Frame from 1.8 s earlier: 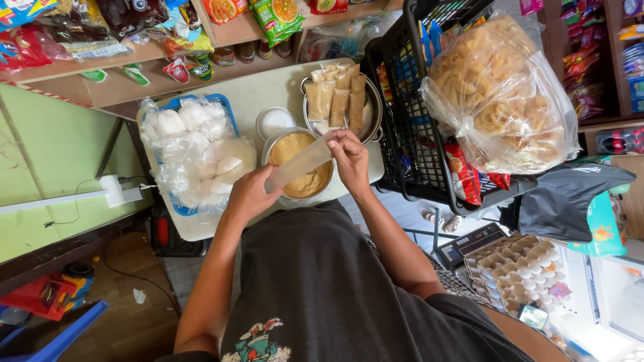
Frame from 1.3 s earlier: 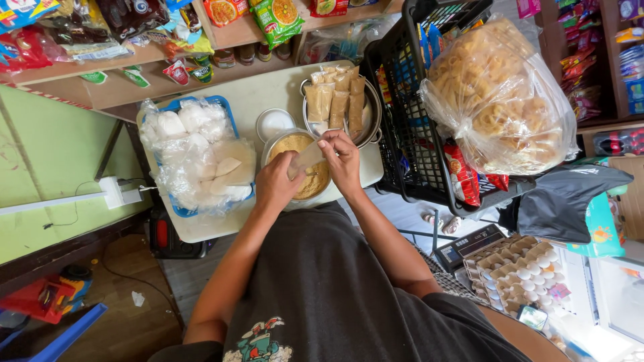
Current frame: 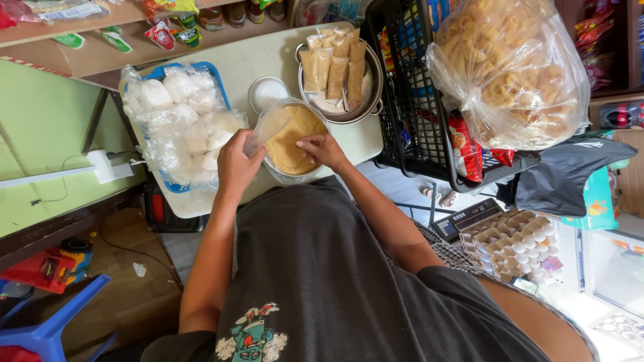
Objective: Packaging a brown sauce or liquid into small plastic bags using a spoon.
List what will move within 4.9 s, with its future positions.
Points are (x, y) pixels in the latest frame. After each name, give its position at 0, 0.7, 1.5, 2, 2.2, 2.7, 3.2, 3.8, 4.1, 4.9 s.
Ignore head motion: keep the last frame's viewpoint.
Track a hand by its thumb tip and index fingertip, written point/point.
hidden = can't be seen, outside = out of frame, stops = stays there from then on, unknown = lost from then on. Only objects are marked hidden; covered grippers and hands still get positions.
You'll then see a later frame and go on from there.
small clear plastic bag: (266, 130) (261, 137) (259, 138) (256, 143) (261, 143) (268, 143) (270, 143) stops
metal spoon: (306, 153) (302, 117) (297, 124) (306, 127) (311, 127) (321, 117) (303, 123) (294, 130) (293, 131) (304, 126)
left hand: (264, 147)/(253, 135) (258, 153)/(249, 140) (255, 153)/(245, 142) (255, 157)/(246, 143) (258, 156)/(249, 144) (264, 154)/(256, 142) (268, 155)/(260, 142) (270, 151)/(262, 137) (272, 147)/(263, 132) (272, 146)/(266, 133)
right hand: (299, 143)/(299, 144) (306, 110)/(306, 114) (296, 114)/(296, 122) (315, 110)/(309, 123) (323, 109)/(315, 122) (347, 98)/(333, 111) (315, 107)/(307, 119) (307, 123)/(305, 124) (305, 123)/(304, 126) (325, 114)/(322, 121)

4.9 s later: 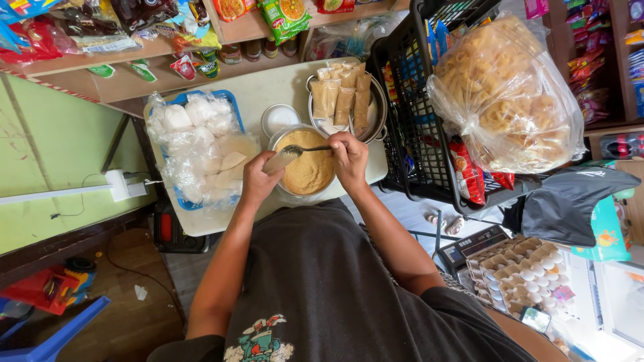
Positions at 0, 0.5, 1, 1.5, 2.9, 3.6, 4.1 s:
metal spoon: (312, 149) (321, 142) (308, 155) (319, 149) (321, 152) (305, 151) (299, 154)
right hand: (333, 138)/(330, 144) (353, 132)/(345, 137) (321, 155)/(325, 152) (349, 137)/(341, 141) (339, 139)/(331, 147) (323, 136)/(317, 144) (313, 152)/(312, 152)

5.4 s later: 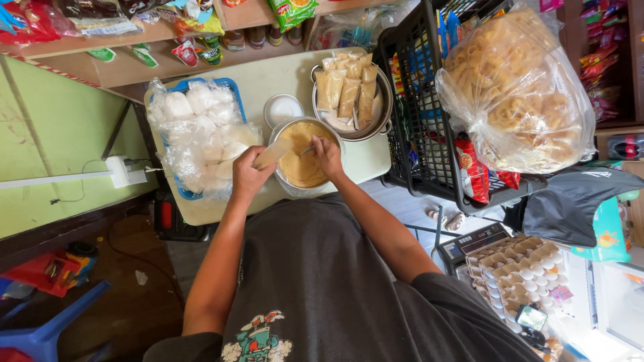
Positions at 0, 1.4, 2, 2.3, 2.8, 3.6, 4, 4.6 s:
metal spoon: (310, 150) (304, 142) (316, 137) (306, 149) (322, 142) (292, 153) (327, 128) (312, 151)
right hand: (313, 137)/(311, 147) (320, 140)/(319, 140) (326, 126)/(325, 129) (306, 140)/(306, 147) (342, 124)/(333, 135) (298, 160)/(300, 155) (360, 120)/(348, 126) (315, 144)/(314, 151)

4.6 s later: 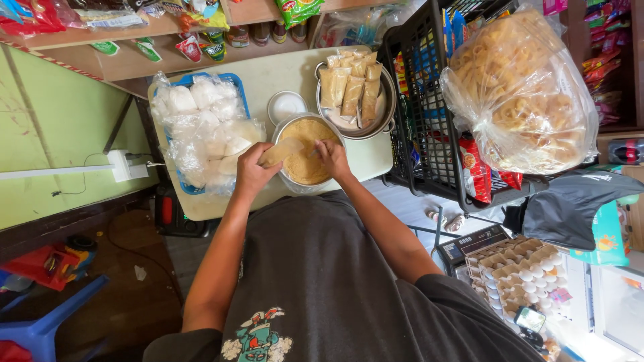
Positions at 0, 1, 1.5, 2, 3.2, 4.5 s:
metal spoon: (314, 149) (317, 138) (304, 150) (327, 133) (343, 133) (301, 156)
left hand: (281, 162)/(273, 147) (286, 162)/(279, 146) (295, 162)/(288, 147) (289, 159)/(280, 145) (292, 159)/(283, 145) (297, 162)/(294, 146)
right hand: (317, 142)/(315, 148) (337, 122)/(329, 130) (312, 155)/(314, 149) (347, 123)/(341, 128) (380, 116)/(364, 127) (310, 170)/(311, 160)

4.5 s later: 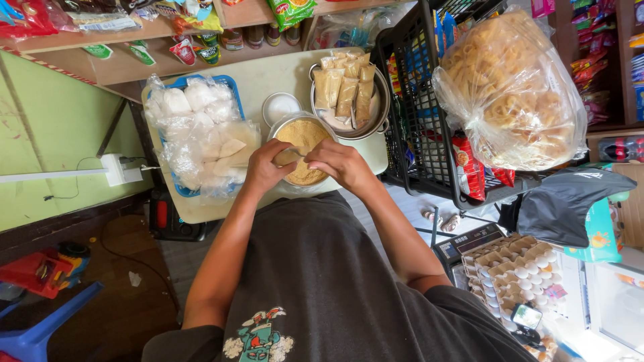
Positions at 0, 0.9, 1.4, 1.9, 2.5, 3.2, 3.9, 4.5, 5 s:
metal spoon: (299, 155) (306, 149) (323, 148) (327, 140) (299, 154) (303, 137) (313, 147) (313, 142) (305, 146)
left hand: (295, 162)/(291, 146) (285, 161)/(274, 148) (290, 158)/(275, 149) (293, 159)/(280, 149) (297, 159)/(286, 143) (286, 158)/(272, 144) (286, 158)/(274, 146) (293, 159)/(282, 147) (293, 157)/(282, 143)
right hand: (308, 169)/(308, 159) (306, 146)/(306, 153) (341, 132)/(332, 143) (355, 119)/(342, 133) (306, 160)/(308, 155) (314, 132)/(311, 134) (330, 134)/(322, 143) (337, 126)/(327, 135) (319, 161)/(321, 152)

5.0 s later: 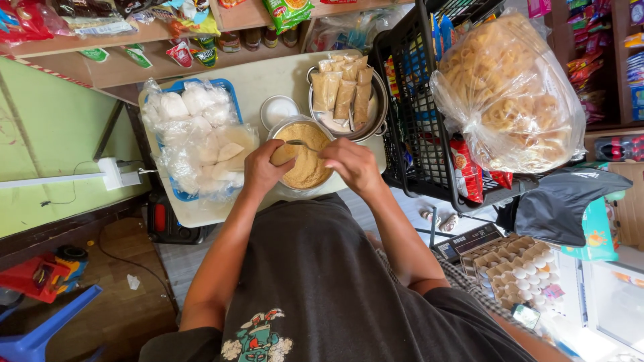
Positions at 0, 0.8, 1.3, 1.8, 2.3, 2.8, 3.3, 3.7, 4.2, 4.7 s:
small clear plastic bag: (285, 153) (283, 152) (289, 148) (293, 149) (302, 140) (296, 136) (298, 147) (303, 170) (300, 150) (293, 145)
metal spoon: (307, 147) (313, 158) (312, 161) (311, 164) (311, 164) (311, 164) hidden hidden hidden hidden
left hand: (295, 158)/(283, 144) (295, 155)/(282, 143) (301, 157)/(287, 137) (301, 156)/(294, 140) (293, 141)/(295, 132) (306, 158)/(297, 143) (300, 168)/(299, 162) (294, 166)/(303, 162) (303, 155)/(296, 139) (296, 151)/(291, 140)
right hand: (321, 162)/(323, 153) (312, 156)/(316, 145) (302, 159)/(302, 151) (310, 157)/(309, 150) (305, 157)/(309, 117) (314, 151)/(312, 148) (312, 169)/(309, 162) (313, 158)/(311, 160) (310, 143)/(310, 148) (298, 158)/(300, 137)

